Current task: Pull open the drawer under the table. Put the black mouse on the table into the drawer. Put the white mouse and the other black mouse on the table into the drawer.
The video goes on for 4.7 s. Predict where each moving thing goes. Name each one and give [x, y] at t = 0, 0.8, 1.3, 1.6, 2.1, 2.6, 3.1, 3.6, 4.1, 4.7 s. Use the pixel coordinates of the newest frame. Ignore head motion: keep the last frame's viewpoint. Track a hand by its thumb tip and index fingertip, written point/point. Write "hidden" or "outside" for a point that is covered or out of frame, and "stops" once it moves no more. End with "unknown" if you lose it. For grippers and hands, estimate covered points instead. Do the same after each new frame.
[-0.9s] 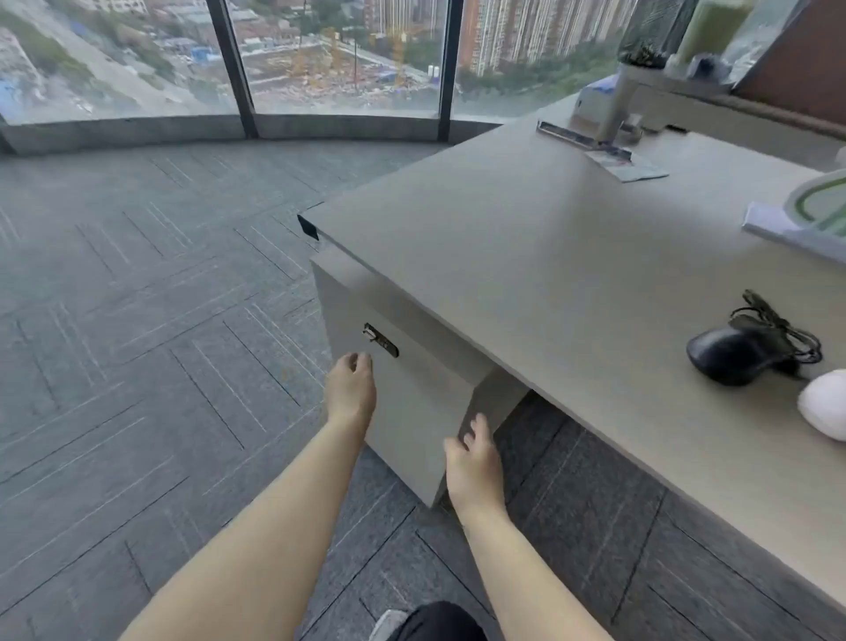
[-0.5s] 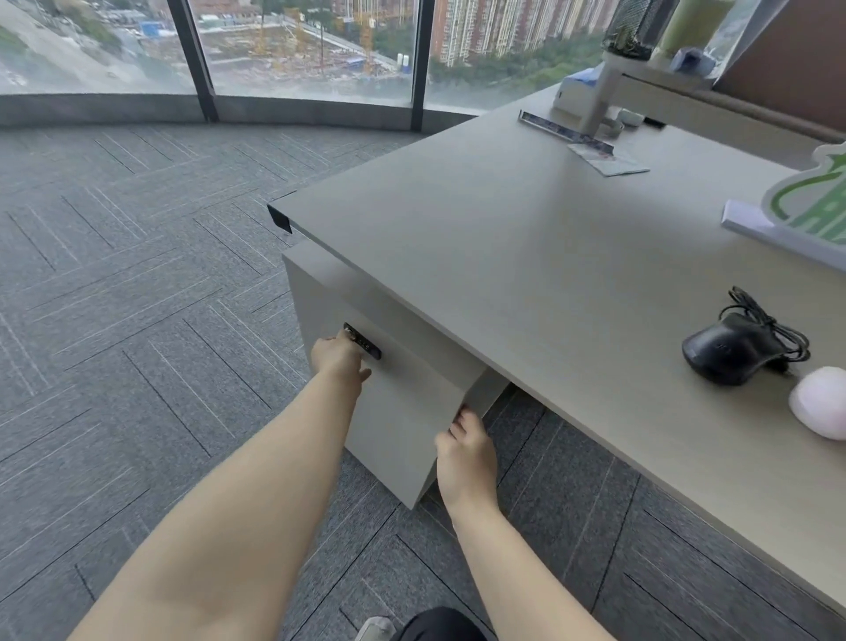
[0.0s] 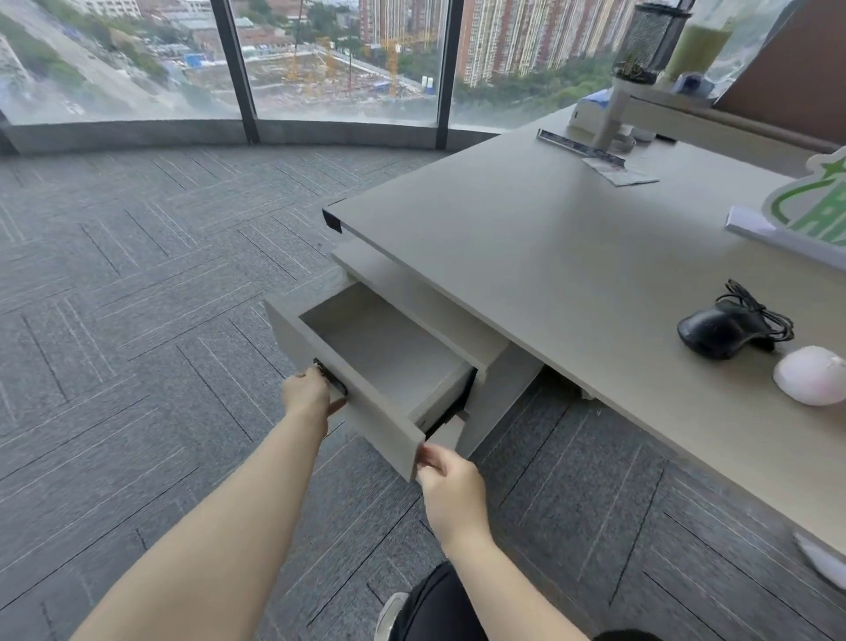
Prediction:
beige cabinet drawer: [373, 370] [303, 433] [317, 423] stops
black wired mouse: [719, 330] [719, 330] [719, 330] [733, 335] [725, 304] [489, 138] [308, 350] [332, 382] [327, 401] [327, 401]
pinkish-white rounded mouse: [812, 375] [812, 375] [812, 375] [804, 371] [812, 372] [596, 266] [379, 367] [386, 382] [394, 396] [394, 396]
left hand: [318, 371]/[323, 371] [153, 489]/[171, 491] [553, 339]/[556, 317] [743, 354]/[737, 307] [759, 324]/[728, 280] [511, 158]/[478, 94] [320, 358]/[298, 339] [338, 382]/[318, 372] [574, 303]/[580, 290] outside
right hand: [423, 469]/[405, 453] [289, 628]/[273, 586] [745, 408]/[731, 370] [822, 371]/[841, 337] [813, 390]/[820, 357] [566, 288]/[602, 226] [377, 379]/[379, 350] [383, 383]/[386, 355] [694, 313]/[684, 293] outside

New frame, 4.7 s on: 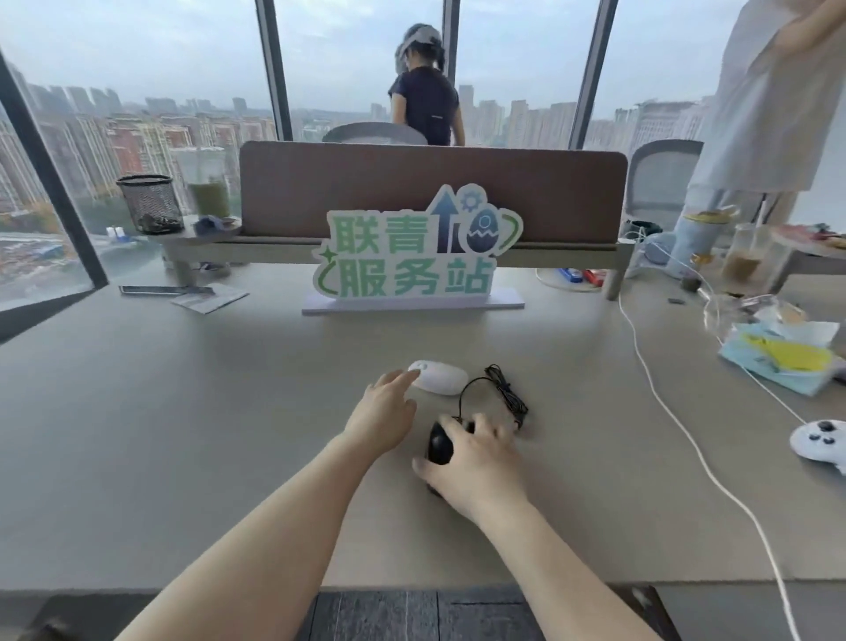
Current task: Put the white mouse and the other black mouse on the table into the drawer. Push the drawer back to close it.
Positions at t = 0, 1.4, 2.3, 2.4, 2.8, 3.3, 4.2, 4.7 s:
flat white mouse: [439, 377] outside outside outside outside outside hidden hidden
black wired mouse: [447, 449] outside outside hidden hidden hidden hidden hidden
left hand: [406, 403]/[417, 370] outside outside outside outside outside outside outside
right hand: [416, 457]/[440, 419] outside outside outside unknown

